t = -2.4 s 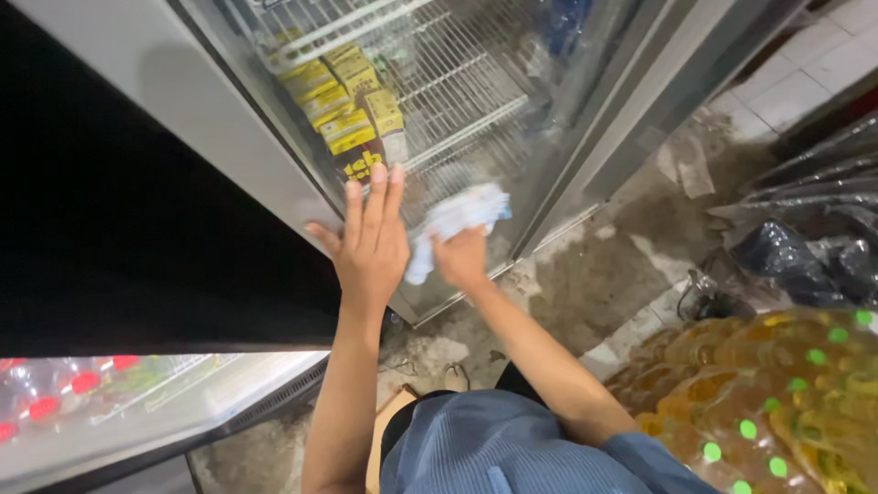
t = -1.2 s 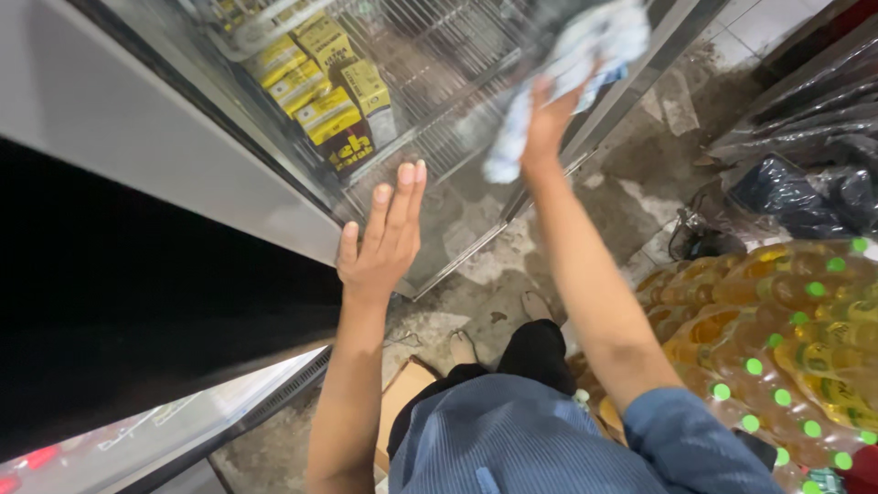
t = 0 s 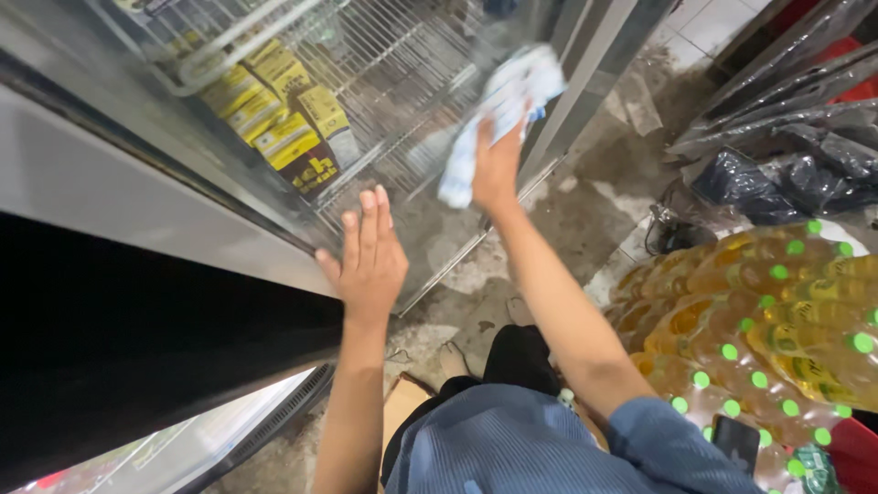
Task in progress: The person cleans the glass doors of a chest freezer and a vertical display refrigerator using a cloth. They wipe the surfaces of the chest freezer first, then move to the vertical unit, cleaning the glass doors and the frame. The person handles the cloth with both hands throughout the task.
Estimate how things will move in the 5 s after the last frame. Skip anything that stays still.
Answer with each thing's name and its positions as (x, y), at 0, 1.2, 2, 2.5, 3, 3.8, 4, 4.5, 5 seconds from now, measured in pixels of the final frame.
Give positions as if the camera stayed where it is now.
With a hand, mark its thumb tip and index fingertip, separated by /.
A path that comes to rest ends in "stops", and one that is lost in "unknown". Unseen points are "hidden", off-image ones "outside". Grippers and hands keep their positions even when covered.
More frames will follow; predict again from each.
blue and white checkered cloth: (508, 103) outside outside (636, 23) (488, 98) (79, 464) (55, 475) (71, 488) outside
left hand: (382, 216)/(377, 188) (486, 159)/(480, 122) (479, 161)/(495, 120) (475, 171)/(483, 126) (398, 252)/(363, 245) outside outside outside outside
right hand: (487, 122)/(522, 100) outside outside (616, 70)/(651, 44) (452, 165)/(439, 123) (116, 468)/outside (80, 486)/outside outside outside

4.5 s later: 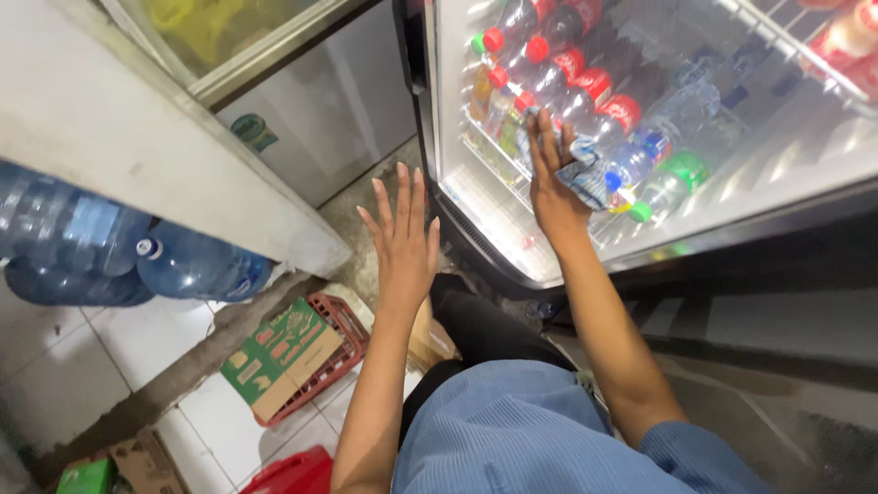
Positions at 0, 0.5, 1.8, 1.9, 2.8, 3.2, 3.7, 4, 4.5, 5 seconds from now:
blue and white checkered cloth: (576, 165) (480, 79) outside (547, 9) (654, 207) (574, 65) (555, 5) (599, 118) (580, 181) (534, 171)
left hand: (439, 222)/(416, 175) (406, 29)/outside (404, 20)/outside (404, 19)/outside (371, 30)/outside outside outside (442, 34)/(447, 4) (433, 19)/outside (431, 23)/outside
right hand: (549, 171)/(531, 124) (469, 101)/(446, 42) outside (536, 4)/outside (659, 184)/(697, 239) (548, 56)/(573, 14) (500, 8)/outside (598, 94)/(636, 130) (581, 145)/(629, 182) (519, 164)/(555, 150)

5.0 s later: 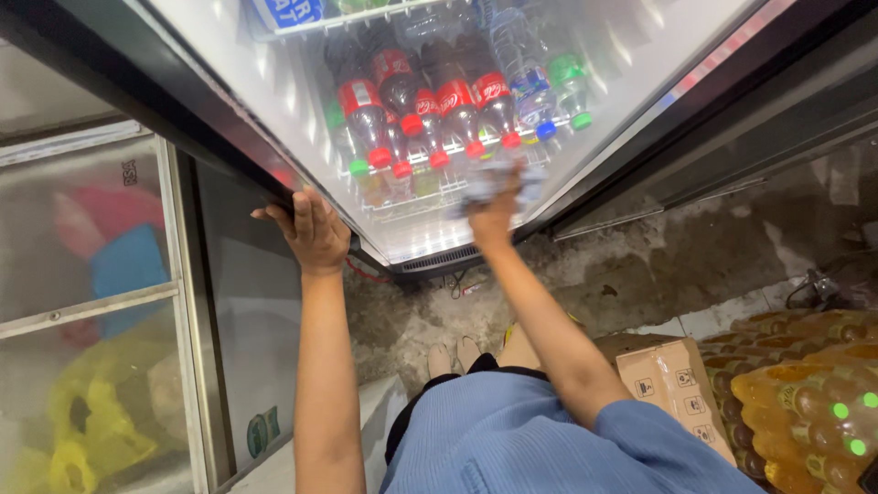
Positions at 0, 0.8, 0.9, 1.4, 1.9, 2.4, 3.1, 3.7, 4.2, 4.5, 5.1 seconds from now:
blue and white checkered cloth: (494, 185) (494, 170) (449, 139) (338, 231) (373, 226) (471, 176) (555, 185) (607, 172) (614, 181) (773, 39) (619, 118)
left hand: (323, 206)/(310, 190) (303, 275)/(276, 259) (293, 289)/(258, 271) (274, 319)/(241, 295) (289, 298)/(256, 273) (363, 253)/(347, 220) (384, 239)/(361, 204) (460, 193)/(424, 152) (498, 190)/(467, 146) (475, 178)/(477, 143) (443, 202)/(458, 163)
right hand: (474, 193)/(492, 158) (470, 185)/(469, 152) (422, 168)/(425, 141) (347, 253)/(303, 245) (370, 248)/(345, 220) (439, 186)/(429, 180) (555, 160)/(594, 156) (585, 184)/(602, 147) (602, 181)/(608, 155) (742, 58)/(803, 35) (569, 160)/(577, 148)

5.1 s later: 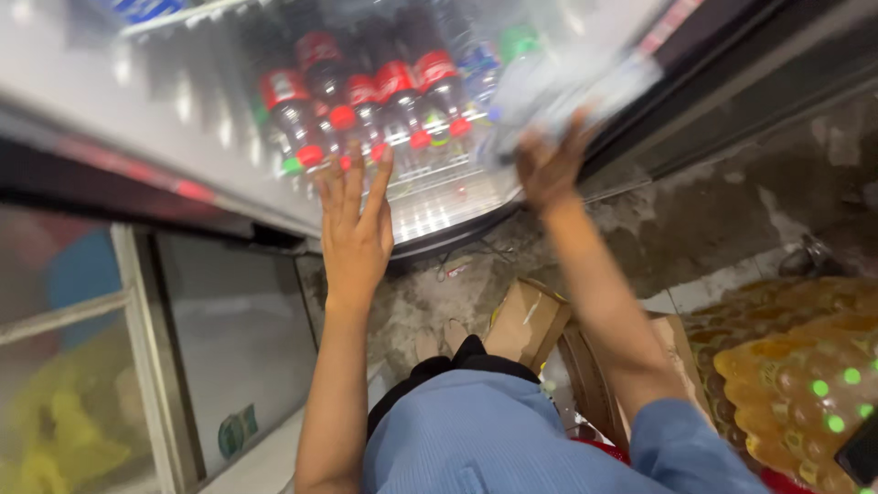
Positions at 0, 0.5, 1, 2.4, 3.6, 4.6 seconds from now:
blue and white checkered cloth: (569, 96) (464, 197) (396, 136) (388, 227) (487, 184) (584, 279)
left hand: (378, 200)/(385, 158) (301, 268)/(275, 235) (303, 282)/(263, 257) (345, 276)/(316, 263) (401, 263)/(381, 233) (568, 264)/(583, 247)
right hand: (522, 143)/(523, 133) (444, 211)/(428, 204) (360, 165)/(332, 149) (389, 235)/(375, 233) (472, 196)/(482, 174) (553, 300)/(627, 262)

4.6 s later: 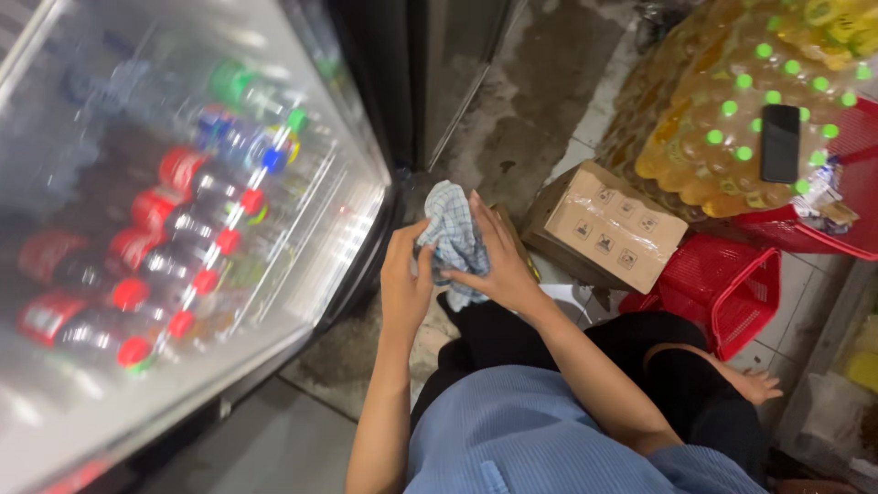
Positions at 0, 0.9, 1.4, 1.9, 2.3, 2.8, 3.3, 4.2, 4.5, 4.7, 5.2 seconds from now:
blue and white checkered cloth: (454, 240) (631, 120) outside outside outside outside outside outside outside outside outside
left hand: (428, 242)/(427, 219) (586, 96)/(599, 84) outside outside outside outside outside outside outside outside outside
right hand: (449, 272)/(476, 197) (673, 137)/(685, 114) outside outside outside outside outside outside outside outside outside

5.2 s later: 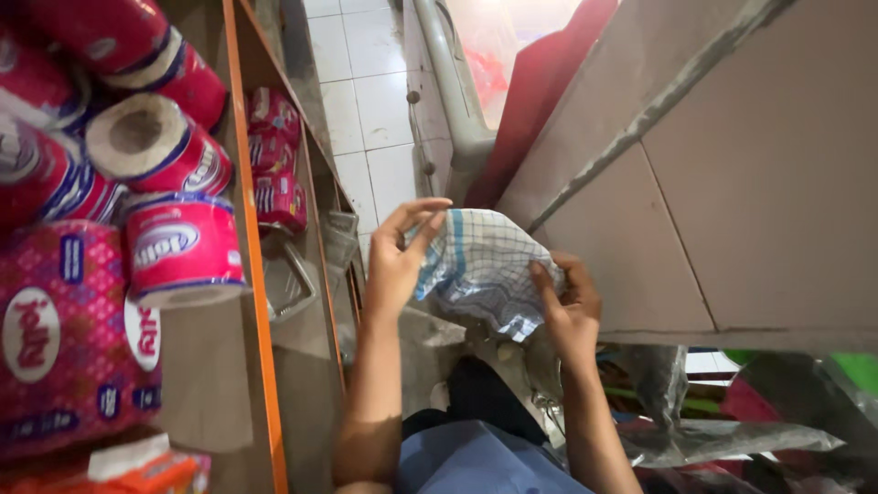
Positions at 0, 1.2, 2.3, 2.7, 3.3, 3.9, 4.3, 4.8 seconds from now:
blue and white checkered cloth: (486, 268) outside outside outside outside outside outside outside
left hand: (442, 218)/(446, 204) outside outside outside outside outside outside outside
right hand: (534, 269)/(540, 260) outside outside outside outside outside outside outside

